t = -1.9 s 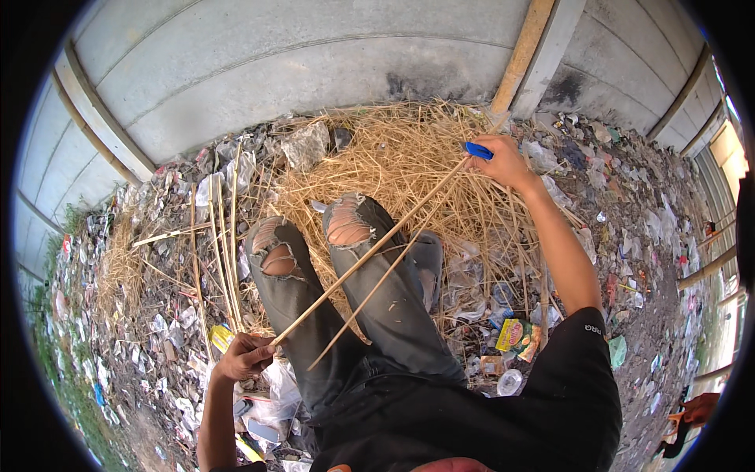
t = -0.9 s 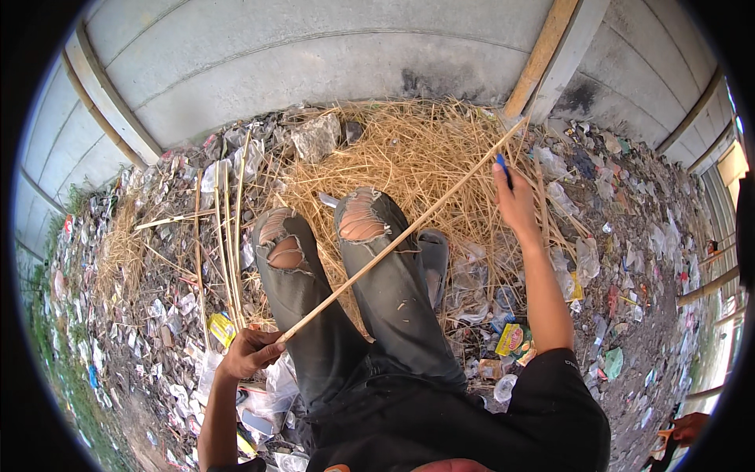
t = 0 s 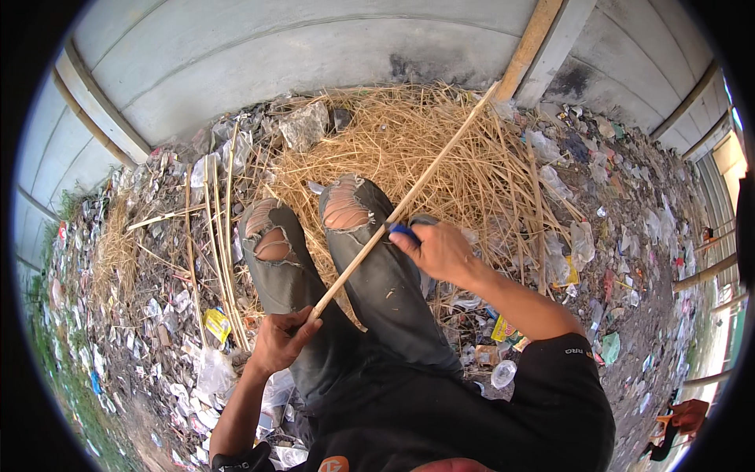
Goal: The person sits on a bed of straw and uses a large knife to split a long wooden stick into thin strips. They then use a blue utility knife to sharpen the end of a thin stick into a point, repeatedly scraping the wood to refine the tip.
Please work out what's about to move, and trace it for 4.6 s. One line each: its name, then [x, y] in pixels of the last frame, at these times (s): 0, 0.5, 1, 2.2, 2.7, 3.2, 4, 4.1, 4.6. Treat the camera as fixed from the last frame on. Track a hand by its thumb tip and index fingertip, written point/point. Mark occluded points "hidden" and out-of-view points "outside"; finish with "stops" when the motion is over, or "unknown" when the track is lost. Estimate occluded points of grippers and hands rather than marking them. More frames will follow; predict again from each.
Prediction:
long thin bamboo stick: [403, 205] [396, 223] [388, 227] [372, 241] [377, 242] [397, 229] [394, 231] [397, 229] [413, 216]
blue utility knife: [405, 232] [447, 191] [479, 160] [487, 159] [509, 150] [518, 155] [446, 209] [475, 178] [450, 205]
left hand: [315, 323]/[310, 315] [288, 348]/[285, 337] [267, 353]/[272, 353] [245, 336]/[256, 339] [242, 338]/[245, 340] [258, 343]/[262, 333] [267, 351]/[263, 341] [271, 349]/[267, 338] [304, 334]/[297, 325]
right hand: [404, 225]/[429, 234] [447, 186]/[463, 204] [471, 161]/[486, 173] [471, 170]/[477, 152] [491, 147]/[489, 153] [512, 153]/[510, 164] [445, 200]/[447, 206] [457, 185]/[456, 196] [443, 199]/[447, 217]

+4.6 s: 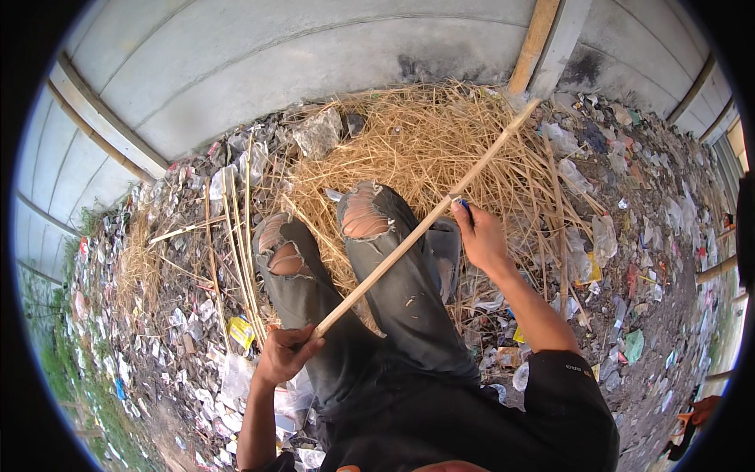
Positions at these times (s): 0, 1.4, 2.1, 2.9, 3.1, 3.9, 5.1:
long thin bamboo stick: [427, 222] [431, 221] [432, 217] [436, 196] [434, 196] [435, 196] [445, 198]
blue utility knife: [464, 209] [463, 218] [475, 198] [415, 256] [444, 218] [422, 252] [413, 245]
left hand: [321, 343]/[315, 334] [339, 335]/[323, 301] [312, 345]/[305, 329] [346, 321]/[338, 310] [351, 319]/[343, 309] [361, 310]/[354, 303] [358, 311]/[348, 299]
right hand: [456, 204]/[462, 221] [455, 215]/[453, 219] [469, 189]/[477, 215] [404, 256]/[411, 261] [436, 214]/[438, 225] [410, 248]/[429, 274] [407, 254]/[422, 251]

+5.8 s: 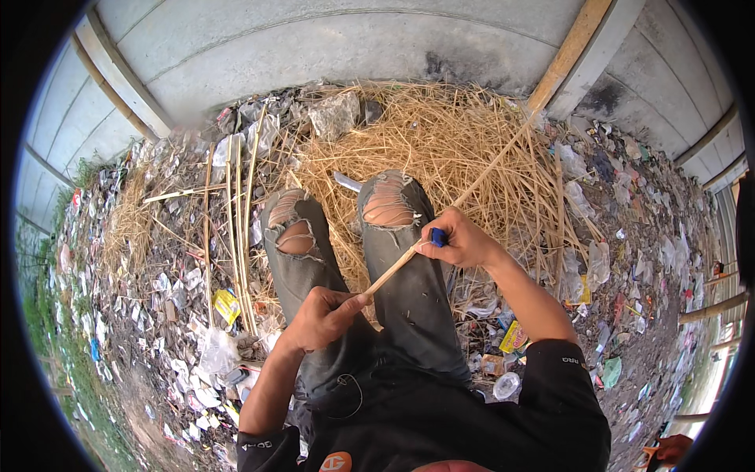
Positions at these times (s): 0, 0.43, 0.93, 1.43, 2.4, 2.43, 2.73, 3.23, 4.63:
long thin bamboo stick: [458, 203] [458, 204] [462, 179] [460, 174] [469, 188] [469, 188] [468, 189] [469, 195] [468, 198]
blue utility knife: [438, 237] [436, 246] [450, 256] [425, 308] [419, 289] stops
left hand: [365, 297]/[364, 316] [372, 307]/[366, 304] [399, 281]/[389, 284] [397, 278]/[394, 282] [406, 290]/[382, 289] [406, 290]/[382, 291] [413, 293]/[382, 290] [412, 290]/[381, 283] [407, 293]/[377, 293]
right hand: [419, 251]/[445, 252] [422, 259]/[436, 256] [439, 265]/[438, 263] [419, 315]/[433, 314] [415, 297]/[428, 300] [416, 296]/[429, 300] [418, 297]/[434, 303] [414, 294]/[433, 310] [408, 297]/[426, 304]

